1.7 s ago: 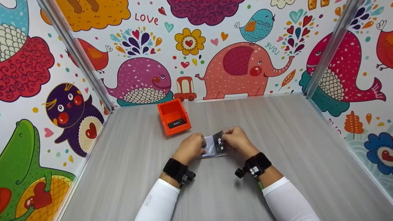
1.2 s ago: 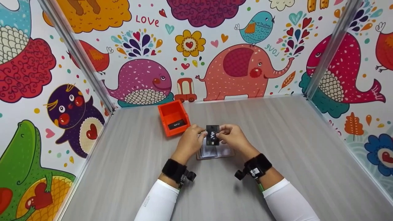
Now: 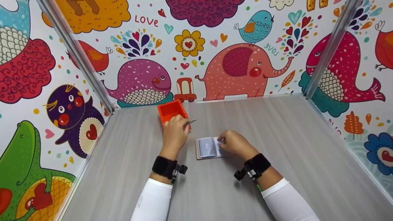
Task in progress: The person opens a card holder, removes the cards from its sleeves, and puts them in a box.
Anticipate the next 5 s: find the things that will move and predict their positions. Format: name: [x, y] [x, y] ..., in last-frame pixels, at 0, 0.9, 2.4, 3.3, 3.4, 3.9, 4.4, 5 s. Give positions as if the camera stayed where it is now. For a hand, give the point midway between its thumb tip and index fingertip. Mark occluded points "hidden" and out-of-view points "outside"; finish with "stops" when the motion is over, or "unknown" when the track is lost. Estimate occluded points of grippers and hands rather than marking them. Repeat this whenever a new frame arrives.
black VIP card: [190, 123] [183, 123] [176, 124] stops
left hand: [189, 126] [179, 127] [203, 150] [203, 152] [203, 152] [202, 152] stops
right hand: [219, 146] [222, 151] [222, 150] [223, 150] [222, 150] [209, 150] [215, 148] [225, 142]

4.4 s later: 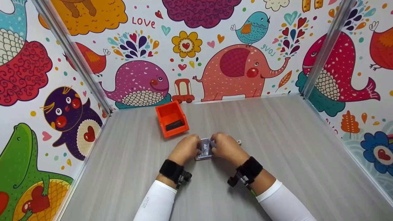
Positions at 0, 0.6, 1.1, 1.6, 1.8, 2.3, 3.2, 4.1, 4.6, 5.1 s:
black VIP card: [205, 148] [205, 148] [205, 148] [207, 147] [207, 146] [207, 145] [212, 143] [210, 131] [200, 127] [192, 124]
left hand: [199, 154] [199, 156] [200, 155] [203, 153] [203, 154] [203, 155] [201, 155] [206, 133] [199, 131] [190, 128]
right hand: [213, 148] [223, 143] [215, 147] [215, 145] [214, 145] [211, 146] [216, 144] [213, 135] [214, 144] [219, 148]

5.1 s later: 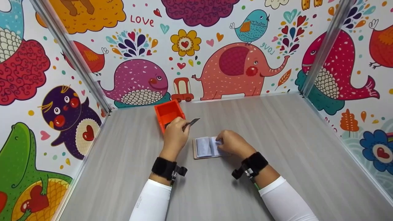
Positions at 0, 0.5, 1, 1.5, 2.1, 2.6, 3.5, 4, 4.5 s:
black VIP card: [192, 123] [180, 123] [180, 123] [180, 122] [174, 124] stops
left hand: [189, 127] [178, 126] [174, 126] [176, 130] [192, 137] [200, 151] stops
right hand: [218, 147] [219, 149] [220, 150] [219, 149] [220, 150] [220, 150] [220, 150] [220, 150] [208, 148]

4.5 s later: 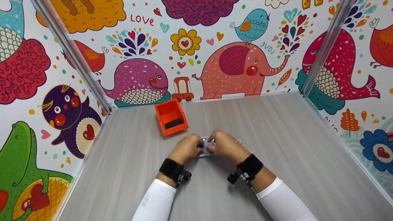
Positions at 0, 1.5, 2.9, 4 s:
black VIP card: hidden [206, 146] [208, 144] [215, 140]
right hand: [208, 148] [219, 144] [212, 143] [218, 141]

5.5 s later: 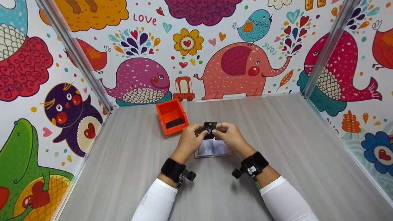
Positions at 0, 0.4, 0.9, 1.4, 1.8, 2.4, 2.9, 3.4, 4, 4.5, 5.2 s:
black VIP card: [210, 130] [204, 126] [181, 120] [181, 122] [181, 122] [174, 123] stops
left hand: [206, 133] [202, 130] [179, 122] [176, 125] [178, 128] [189, 133] [198, 148] [199, 149] [202, 150] stops
right hand: [213, 134] [215, 139] [221, 148] [221, 148] [222, 148] [221, 148] [222, 148] [221, 148] [221, 149] [212, 144] [216, 147]

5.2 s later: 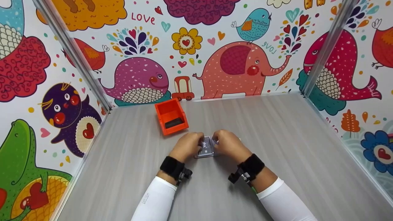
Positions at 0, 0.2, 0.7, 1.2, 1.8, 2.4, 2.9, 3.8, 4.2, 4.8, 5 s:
black VIP card: [206, 146] [206, 146] [206, 146] [206, 146] [208, 144] [209, 143] [216, 136] [208, 130] [195, 122] [179, 121] [179, 122]
left hand: [202, 149] [201, 150] [199, 151] [200, 152] [203, 153] [202, 152] [202, 144] [204, 132] [192, 126] [174, 125] [174, 125]
right hand: [215, 146] [219, 142] [225, 140] [216, 145] [213, 142] [211, 143] [220, 137] [213, 137] [217, 146] [219, 149] [218, 149]

